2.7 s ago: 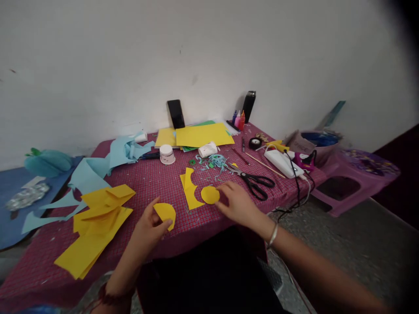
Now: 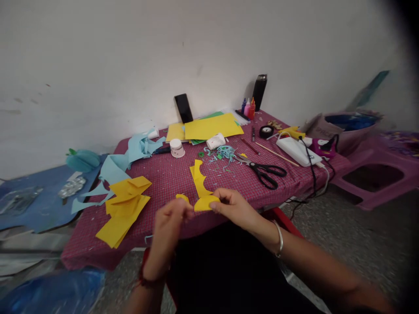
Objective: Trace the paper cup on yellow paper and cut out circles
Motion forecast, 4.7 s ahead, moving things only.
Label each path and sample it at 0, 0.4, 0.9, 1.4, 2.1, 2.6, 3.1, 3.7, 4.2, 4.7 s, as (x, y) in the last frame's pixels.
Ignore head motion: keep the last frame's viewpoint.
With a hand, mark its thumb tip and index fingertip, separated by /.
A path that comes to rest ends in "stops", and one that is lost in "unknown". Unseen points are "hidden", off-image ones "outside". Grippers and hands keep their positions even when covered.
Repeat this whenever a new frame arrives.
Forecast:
folded yellow paper circle: (182, 198) (184, 204) (184, 211) (191, 200) (195, 203) (197, 200) (197, 200) (198, 201) (199, 202) (202, 199)
yellow paper circle: (206, 203) (210, 192) (210, 191) (195, 207) (197, 205) (199, 202) (198, 202) (199, 202) stops
left hand: (178, 202)/(184, 213) (181, 206)/(180, 190) (179, 206)/(177, 204) (193, 207)/(190, 207) (192, 201)/(194, 203) (196, 205)/(193, 204) (194, 205)/(189, 204) (194, 205)/(190, 205) (194, 207)/(191, 207) (198, 211)/(188, 199)
right hand: (210, 203)/(216, 206) (214, 193)/(222, 197) (214, 194)/(220, 197) (199, 207)/(203, 208) (202, 206)/(208, 208) (202, 202)/(205, 202) (206, 200)/(213, 208) (209, 196)/(208, 214) (205, 206)/(211, 213) (204, 208)/(207, 211)

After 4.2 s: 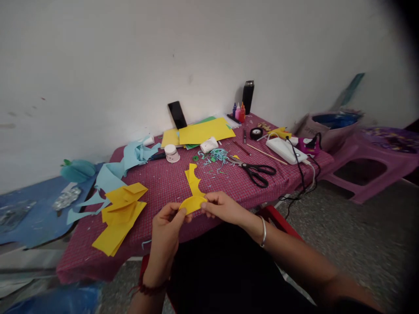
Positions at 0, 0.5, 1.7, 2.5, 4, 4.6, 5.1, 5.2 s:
black-handled scissors: (254, 172) (254, 172) (254, 172) (249, 169) (200, 197) stops
folded yellow paper circle: (192, 203) (195, 200) (195, 201) (169, 199) (169, 179) stops
yellow paper circle: (193, 205) (195, 206) (195, 202) (169, 200) (169, 179) stops
left hand: (188, 208)/(186, 209) (192, 212)/(182, 201) (193, 205)/(192, 205) (174, 201)/(170, 203) (177, 177)/(176, 178) stops
right hand: (198, 207)/(204, 213) (197, 209)/(201, 211) (197, 207)/(201, 212) (253, 176)/(249, 173) (198, 210)/(190, 195) stops

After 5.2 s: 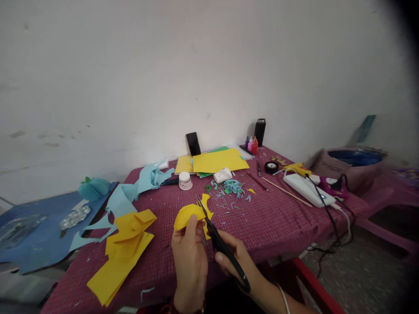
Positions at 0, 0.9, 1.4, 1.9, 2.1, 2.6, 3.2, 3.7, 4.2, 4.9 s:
black-handled scissors: (219, 241) (215, 243) stops
folded yellow paper circle: (188, 215) (180, 213) (186, 219) (186, 219) (186, 219) (185, 217) (185, 218) (190, 225) (188, 223) (186, 223)
yellow paper circle: (188, 215) (180, 213) (186, 219) (186, 219) (186, 219) (185, 217) (185, 218) (190, 225) (188, 223) (186, 223)
left hand: (197, 214)/(192, 214) (192, 214)/(185, 211) (194, 219)/(189, 218) (196, 220)/(191, 220) (196, 221)/(191, 220) (195, 220)/(189, 217) (193, 220)/(188, 217) (197, 226)/(194, 221) (196, 226)/(191, 222) (193, 228)/(190, 224)
right hand: (216, 257)/(207, 234) (215, 259)/(205, 242) (215, 262)/(203, 238) (217, 261)/(205, 242) (216, 261)/(206, 246) (215, 257)/(204, 244) (213, 260)/(205, 247) (214, 262)/(207, 247) (214, 261)/(213, 260) (216, 259)/(209, 248)

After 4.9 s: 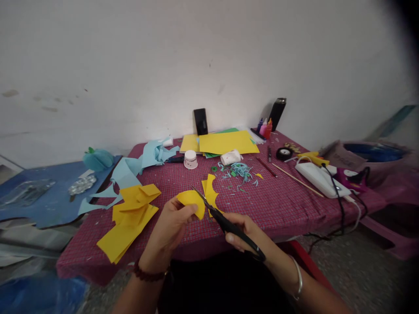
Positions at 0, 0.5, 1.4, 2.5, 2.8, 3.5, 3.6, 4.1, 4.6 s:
black-handled scissors: (227, 225) (226, 224) (224, 229) (222, 228) (221, 228) (225, 227) (227, 227) (238, 227) (240, 226)
folded yellow paper circle: (193, 201) (193, 199) (199, 217) (196, 214) (195, 214) (194, 219) (195, 220) (199, 225) (203, 231)
yellow paper circle: (193, 201) (193, 199) (199, 217) (196, 214) (195, 214) (194, 219) (195, 220) (199, 225) (203, 231)
left hand: (201, 206)/(198, 201) (200, 204)/(197, 200) (202, 225)/(204, 220) (200, 220)/(200, 214) (199, 222)/(201, 216) (197, 228)/(200, 223) (196, 230)/(199, 227) (197, 236)/(204, 234) (200, 242)/(210, 241)
right hand: (224, 237)/(215, 225) (224, 236)/(217, 230) (223, 244)/(213, 230) (221, 242)/(215, 235) (222, 242)/(217, 236) (226, 243)/(213, 228) (228, 244)/(214, 228) (237, 245)/(220, 226) (244, 243)/(231, 231)

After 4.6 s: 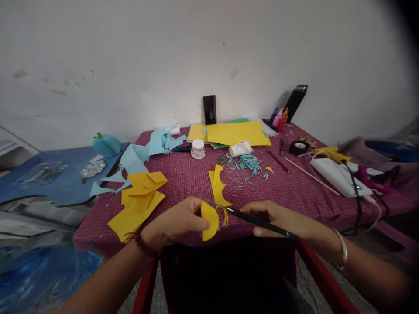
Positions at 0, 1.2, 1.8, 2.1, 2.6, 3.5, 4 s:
black-handled scissors: (249, 218) (250, 220) (251, 220) (253, 220) (254, 221) stops
folded yellow paper circle: (211, 221) (215, 225) (216, 225) (215, 224) (218, 225) (219, 225) (222, 226)
yellow paper circle: (211, 221) (215, 225) (216, 225) (215, 224) (218, 225) (219, 225) (222, 226)
left hand: (208, 231)/(218, 231) (212, 234)/(223, 230) (212, 235)/(223, 231) (210, 235)/(222, 232) (214, 237)/(227, 232) (215, 237)/(229, 234) (219, 238)/(230, 233)

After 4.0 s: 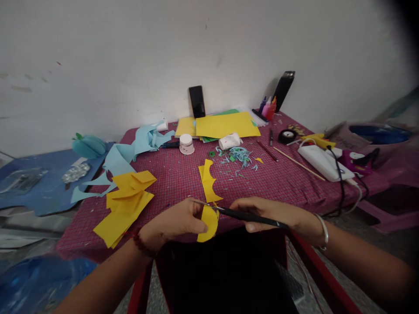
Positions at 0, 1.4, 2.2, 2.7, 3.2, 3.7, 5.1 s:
black-handled scissors: (242, 215) (253, 186) (279, 180) (279, 180) (279, 180) (279, 180) (272, 178)
folded yellow paper circle: (209, 222) (205, 217) (206, 204) (207, 198) (206, 199) (200, 195) (196, 204)
yellow paper circle: (209, 222) (205, 217) (206, 204) (207, 198) (206, 199) (200, 195) (196, 204)
left hand: (206, 235)/(218, 229) (205, 226)/(207, 225) (213, 211)/(211, 207) (206, 204)/(204, 204) (200, 201)/(200, 207) (195, 196)/(190, 202) (191, 199)/(192, 199)
right hand: (244, 232)/(231, 219) (255, 196)/(247, 183) (217, 216)/(210, 198) (212, 208)/(208, 205) (212, 208)/(207, 204) (213, 195)/(212, 209) (284, 186)/(276, 174)

